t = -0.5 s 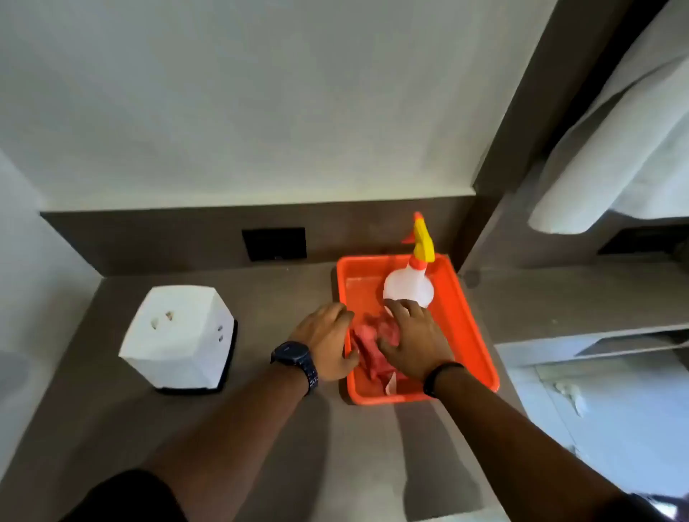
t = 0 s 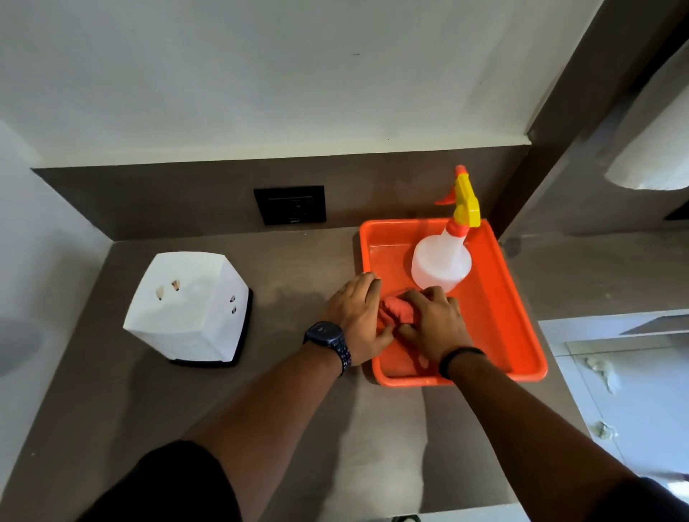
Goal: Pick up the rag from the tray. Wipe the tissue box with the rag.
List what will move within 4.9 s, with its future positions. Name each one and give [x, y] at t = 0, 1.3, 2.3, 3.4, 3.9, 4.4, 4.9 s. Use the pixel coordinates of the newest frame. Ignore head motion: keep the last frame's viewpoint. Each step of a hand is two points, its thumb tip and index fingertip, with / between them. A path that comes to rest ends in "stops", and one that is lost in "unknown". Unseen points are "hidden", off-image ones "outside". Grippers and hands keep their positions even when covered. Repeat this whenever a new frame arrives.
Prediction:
red rag: [399, 313] [222, 311] [230, 259] [178, 265] [185, 273] [201, 266] [190, 270]
white tissue box: [192, 308] [185, 313] [187, 314] [161, 316] [170, 314] [179, 312] [182, 312]
left hand: [389, 329]/[375, 279] [198, 345]/[207, 247] [203, 342]/[209, 249] [175, 337]/[124, 216] [184, 337]/[145, 213] [189, 337]/[153, 217] [193, 333]/[154, 220]
right hand: [398, 325]/[403, 296] [221, 290]/[223, 281] [228, 244]/[233, 241] [149, 264]/[167, 250] [174, 284]/[184, 258] [189, 278]/[199, 252] [174, 279]/[188, 261]

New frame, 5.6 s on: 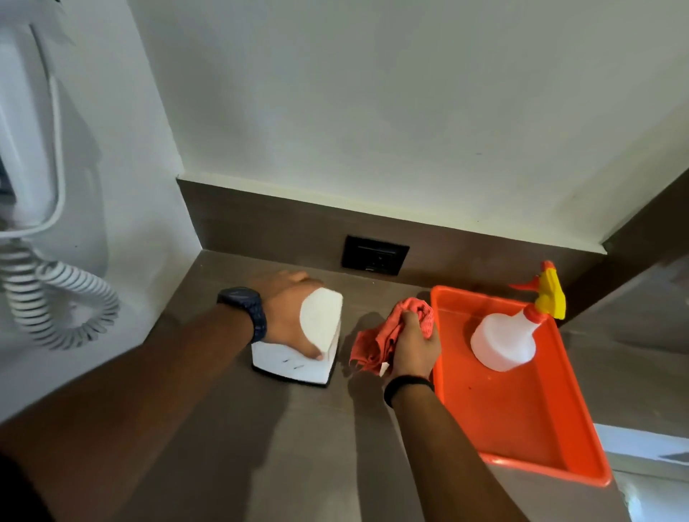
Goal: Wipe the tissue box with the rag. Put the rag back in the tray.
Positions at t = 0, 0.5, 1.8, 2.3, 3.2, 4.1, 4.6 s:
red rag: [390, 335] [334, 321] [323, 334] [325, 312] [323, 314] [339, 336] [473, 383]
white tissue box: [301, 337] [286, 341] [282, 342] [280, 341] [279, 341] [283, 339] [286, 329]
left hand: [325, 355]/[322, 292] [294, 376]/[318, 277] [300, 371]/[320, 276] [299, 369]/[318, 276] [299, 367]/[316, 275] [302, 370]/[313, 272] [466, 422]/[450, 328]
right hand: [403, 310]/[404, 304] [335, 298]/[333, 297] [326, 312]/[321, 310] [327, 294]/[320, 291] [326, 296]/[323, 293] [349, 309]/[336, 314] [475, 358]/[475, 355]

